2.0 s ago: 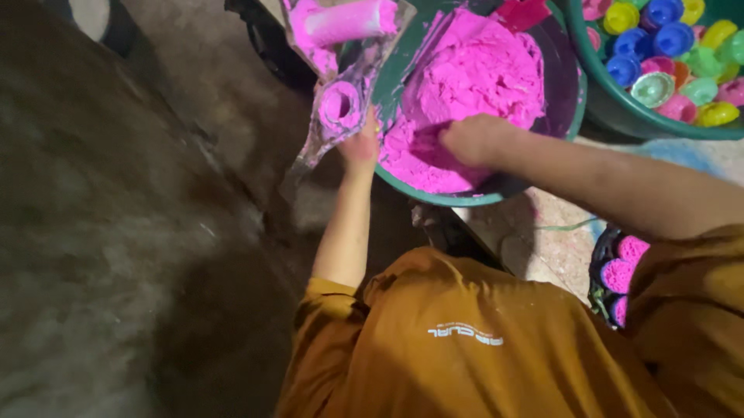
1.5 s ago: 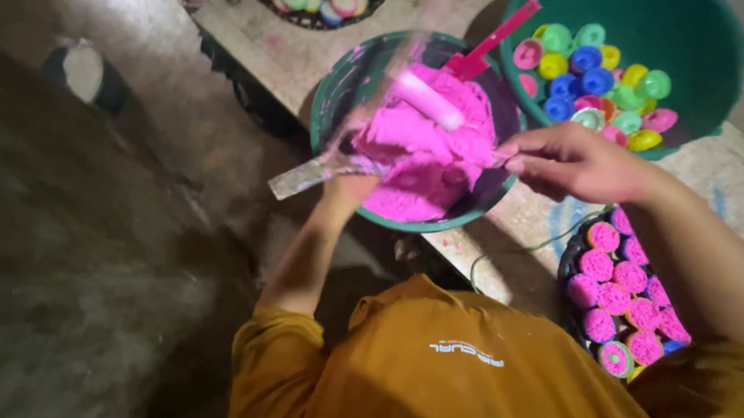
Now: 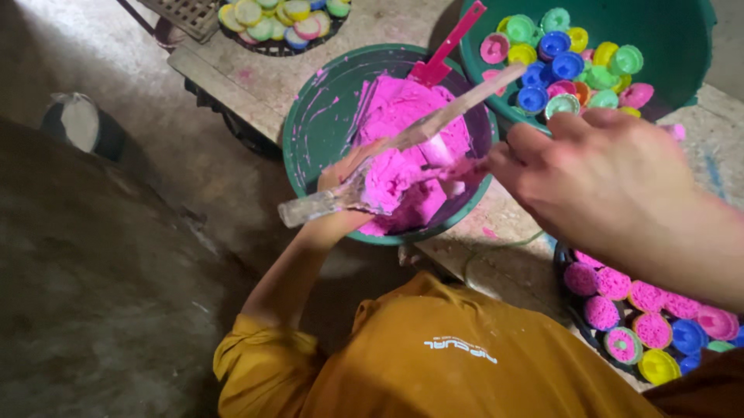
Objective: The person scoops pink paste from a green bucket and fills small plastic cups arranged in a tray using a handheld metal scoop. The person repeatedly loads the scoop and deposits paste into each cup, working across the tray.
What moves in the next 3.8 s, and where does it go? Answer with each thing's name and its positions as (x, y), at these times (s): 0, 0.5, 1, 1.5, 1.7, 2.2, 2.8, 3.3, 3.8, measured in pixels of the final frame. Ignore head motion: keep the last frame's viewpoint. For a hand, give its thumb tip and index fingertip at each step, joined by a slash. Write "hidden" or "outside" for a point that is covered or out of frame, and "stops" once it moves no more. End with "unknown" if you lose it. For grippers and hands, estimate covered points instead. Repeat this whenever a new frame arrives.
wooden hand press with brass nozzle: (370, 180) (350, 163) (377, 182) (367, 175) (382, 184) (374, 166) (353, 138) (344, 125) (314, 104)
small paste-covered spreading knife: (442, 174) (437, 169) (419, 193) (397, 184) (410, 197) (412, 175) (366, 119) (389, 147) (375, 161)
left hand: (396, 183)/(391, 143) (371, 173)/(370, 159) (391, 176)/(393, 170) (381, 163)/(374, 150) (396, 182)/(389, 152) (381, 173)/(372, 136) (365, 141)/(347, 122) (371, 130)/(328, 90) (339, 131)/(320, 114)
right hand: (518, 179)/(504, 164) (526, 195)/(511, 177) (457, 211)/(448, 186) (444, 204)/(445, 189) (429, 203)/(424, 185) (462, 192)/(449, 178) (426, 174)/(404, 130) (431, 178)/(421, 152) (427, 188)/(419, 165)

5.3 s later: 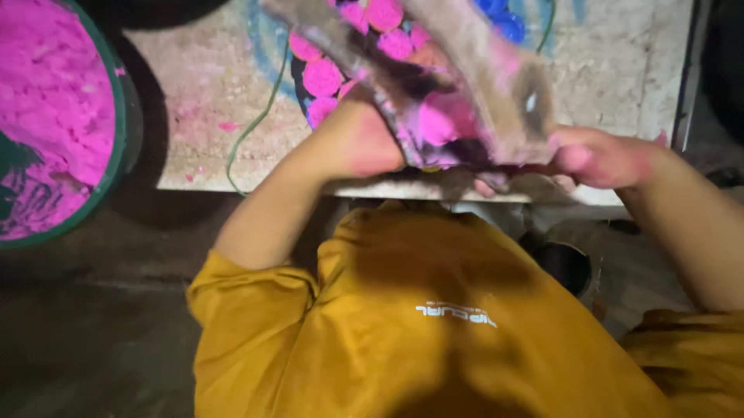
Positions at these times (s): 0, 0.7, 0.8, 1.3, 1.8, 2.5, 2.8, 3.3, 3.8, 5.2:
wooden hand press with brass nozzle: (465, 99) (439, 119) (434, 121) (442, 118) (449, 106) (502, 108) (530, 118) (545, 132) (545, 132) (421, 113)
left hand: (440, 167)/(452, 93) (335, 67)/(353, 48) (331, 64)/(350, 49) (336, 51)/(362, 43) (336, 31)/(383, 18) (390, 178)/(393, 146) (396, 197)/(410, 179) (396, 176)/(401, 168) (329, 148)/(317, 124) (278, 35)/(336, 17)
right hand: (562, 159)/(482, 156) (494, 139)/(487, 180) (486, 144)/(481, 180) (489, 136)/(486, 179) (505, 126)/(487, 167) (554, 154)/(494, 152) (585, 173)/(511, 143) (595, 190)/(515, 159) (589, 191)/(522, 158) (472, 113)/(453, 155)

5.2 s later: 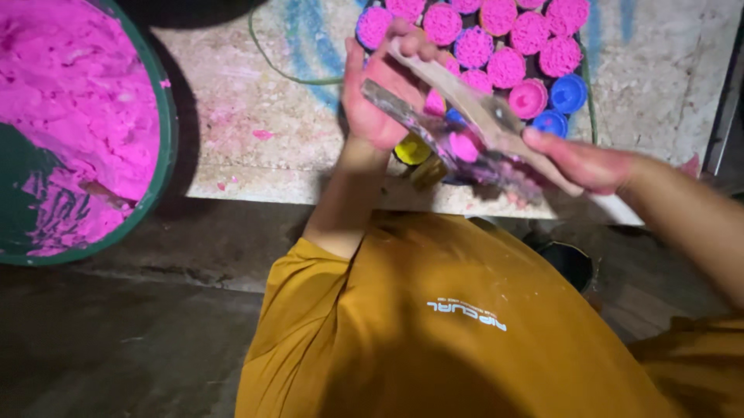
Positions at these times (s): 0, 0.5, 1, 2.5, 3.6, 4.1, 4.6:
wooden hand press with brass nozzle: (477, 128) (437, 111) (437, 107) (471, 82) (492, 85) (493, 85) (504, 88)
left hand: (338, 41)/(401, 24) (324, 50)/(346, 52) (331, 45)/(351, 45) (404, 128)/(402, 88) (415, 9)/(425, 31) (415, 7)/(424, 31) (431, 44)/(467, 61)
right hand: (525, 128)/(496, 168) (480, 123)/(494, 155) (481, 120)/(496, 153) (514, 110)/(497, 118) (528, 106)/(537, 121) (528, 100)/(537, 112) (551, 110)/(555, 133)

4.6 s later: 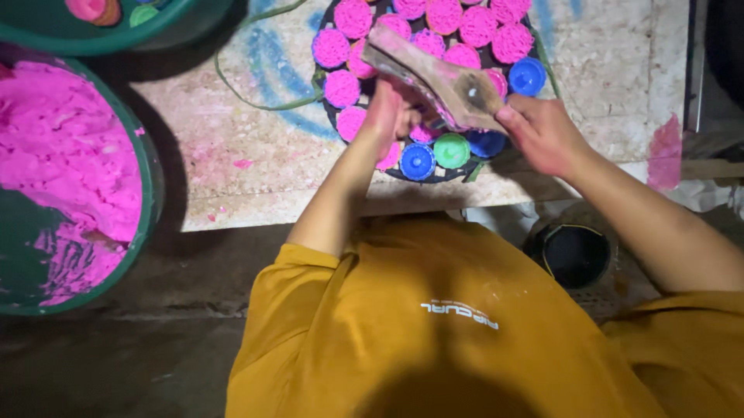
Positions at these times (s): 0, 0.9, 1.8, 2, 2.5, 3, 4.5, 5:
wooden hand press with brass nozzle: (456, 93) (518, 104) (532, 134) (542, 126) (556, 141) (539, 129) (541, 149) (550, 147)
left hand: (381, 61)/(422, 69) (415, 140)/(430, 117) (514, 210)/(517, 167) (556, 247)/(573, 209) (596, 281)/(617, 255) (613, 293)/(650, 278) (536, 262)/(524, 250) (173, 110)/(195, 70)
right hand: (503, 109)/(514, 129) (561, 137)/(516, 152) (562, 167)/(522, 212) (560, 165)/(526, 217) (549, 173)/(545, 235) (538, 178)/(547, 240) (536, 193)/(538, 233) (549, 209)/(545, 248)

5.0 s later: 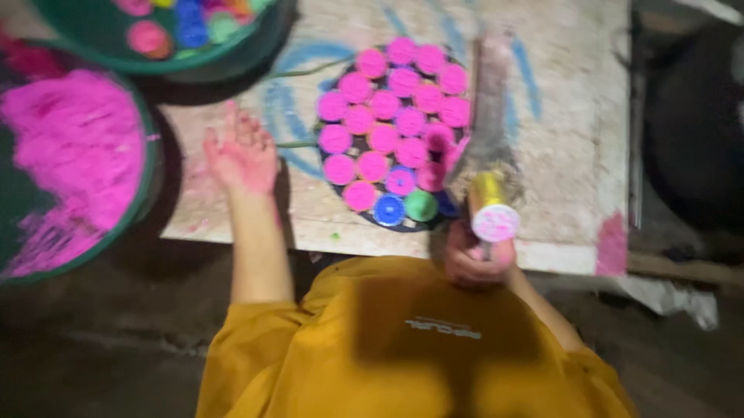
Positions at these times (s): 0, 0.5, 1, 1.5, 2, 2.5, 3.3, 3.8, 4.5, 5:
wooden hand press with brass nozzle: (486, 172) (385, 153) (173, 345) (151, 411) (145, 286) (146, 271) (121, 277) outside outside outside
small paste-covered spreading knife: (86, 231) (86, 231) (86, 231) (86, 231) (86, 231) (86, 231) hidden hidden hidden (103, 290)
left hand: (205, 129)/(229, 104) (140, 114)/(178, 75) (171, 354)/(194, 311) (77, 397)/(96, 354) (169, 322)/(182, 311) (157, 316)/(159, 297) (139, 315)/(137, 304) (13, 309)/(20, 312) (14, 302)/outside outside
right hand: (488, 221)/(486, 256) (418, 169)/(390, 220) (208, 345)/(194, 270) (220, 359)/(251, 309) (165, 186)/(128, 176) (124, 256)/(102, 289) (91, 265)/(12, 295) (124, 267)/(130, 256) (128, 240)/(126, 227) (122, 260)/(114, 260)

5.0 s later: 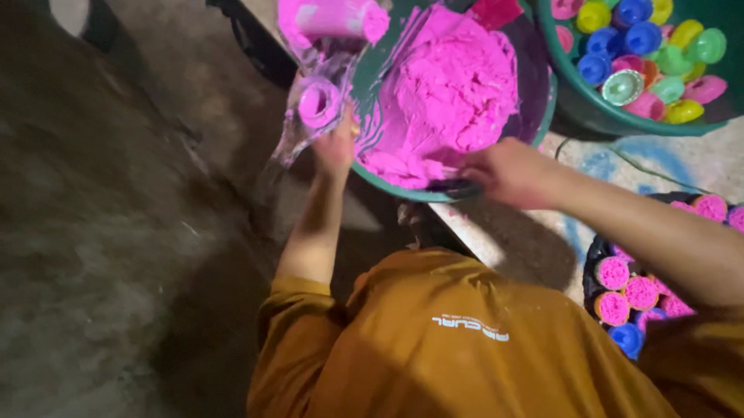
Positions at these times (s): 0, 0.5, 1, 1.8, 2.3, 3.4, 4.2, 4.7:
wooden hand press with brass nozzle: (320, 87) (415, 157) (425, 158) (399, 144) (415, 142) (357, 46) outside outside
small paste-covered spreading knife: (424, 176) (463, 167) (461, 172) (458, 181) (461, 175) (436, 144) (469, 157) (469, 157)
left hand: (348, 108)/(339, 97) (453, 164)/(451, 119) (442, 153)/(449, 123) (418, 149)/(401, 106) (419, 140)/(406, 95) (384, 66)/(345, 37) (724, 381)/outside outside
right hand: (474, 180)/(458, 169) (520, 177)/(518, 166) (524, 207)/(525, 186) (569, 220)/(548, 179) (525, 196)/(518, 170) (486, 200)/(475, 168) outside outside

